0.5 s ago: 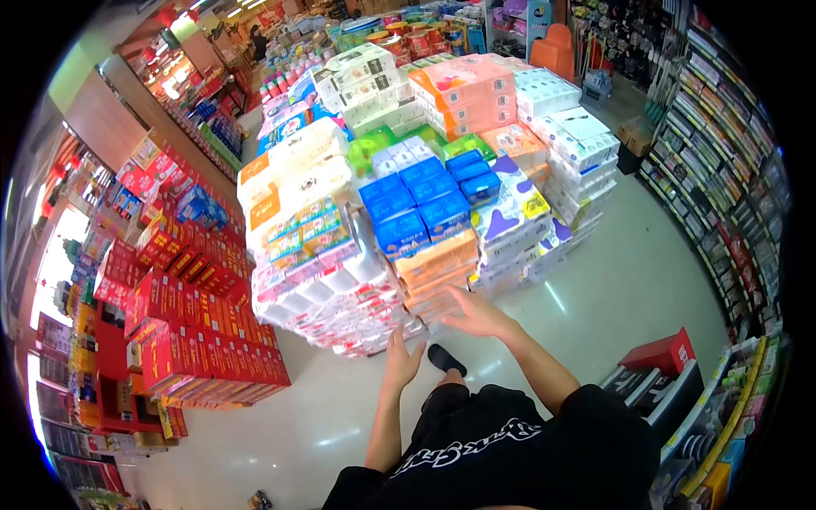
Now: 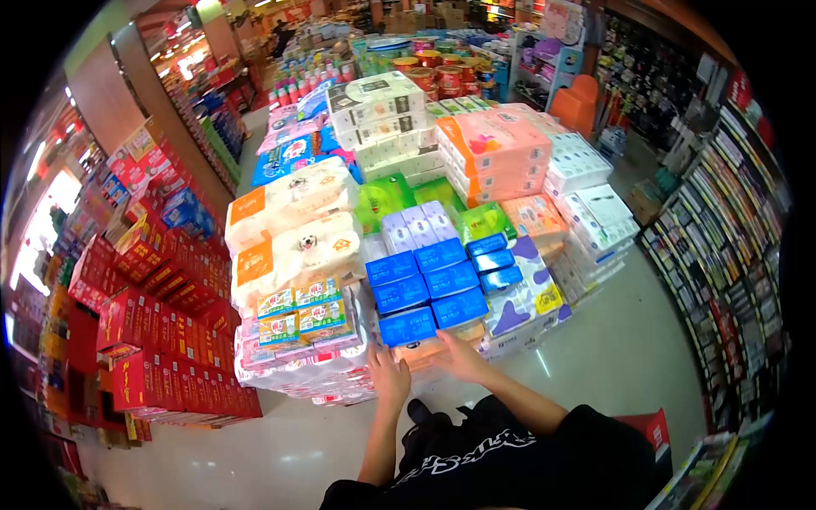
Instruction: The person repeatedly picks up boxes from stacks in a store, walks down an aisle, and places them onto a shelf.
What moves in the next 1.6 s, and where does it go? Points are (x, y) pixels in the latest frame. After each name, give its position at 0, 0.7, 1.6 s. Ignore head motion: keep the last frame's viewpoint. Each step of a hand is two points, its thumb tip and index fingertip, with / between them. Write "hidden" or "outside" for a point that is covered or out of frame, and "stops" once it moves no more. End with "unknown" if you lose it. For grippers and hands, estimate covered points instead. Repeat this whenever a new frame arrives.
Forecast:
blue cardboard box: (408, 328) (414, 407) outside
left hand: (401, 360)/(383, 344) (425, 431)/(401, 433) outside
right hand: (430, 361)/(436, 330) (438, 394)/(431, 380) outside

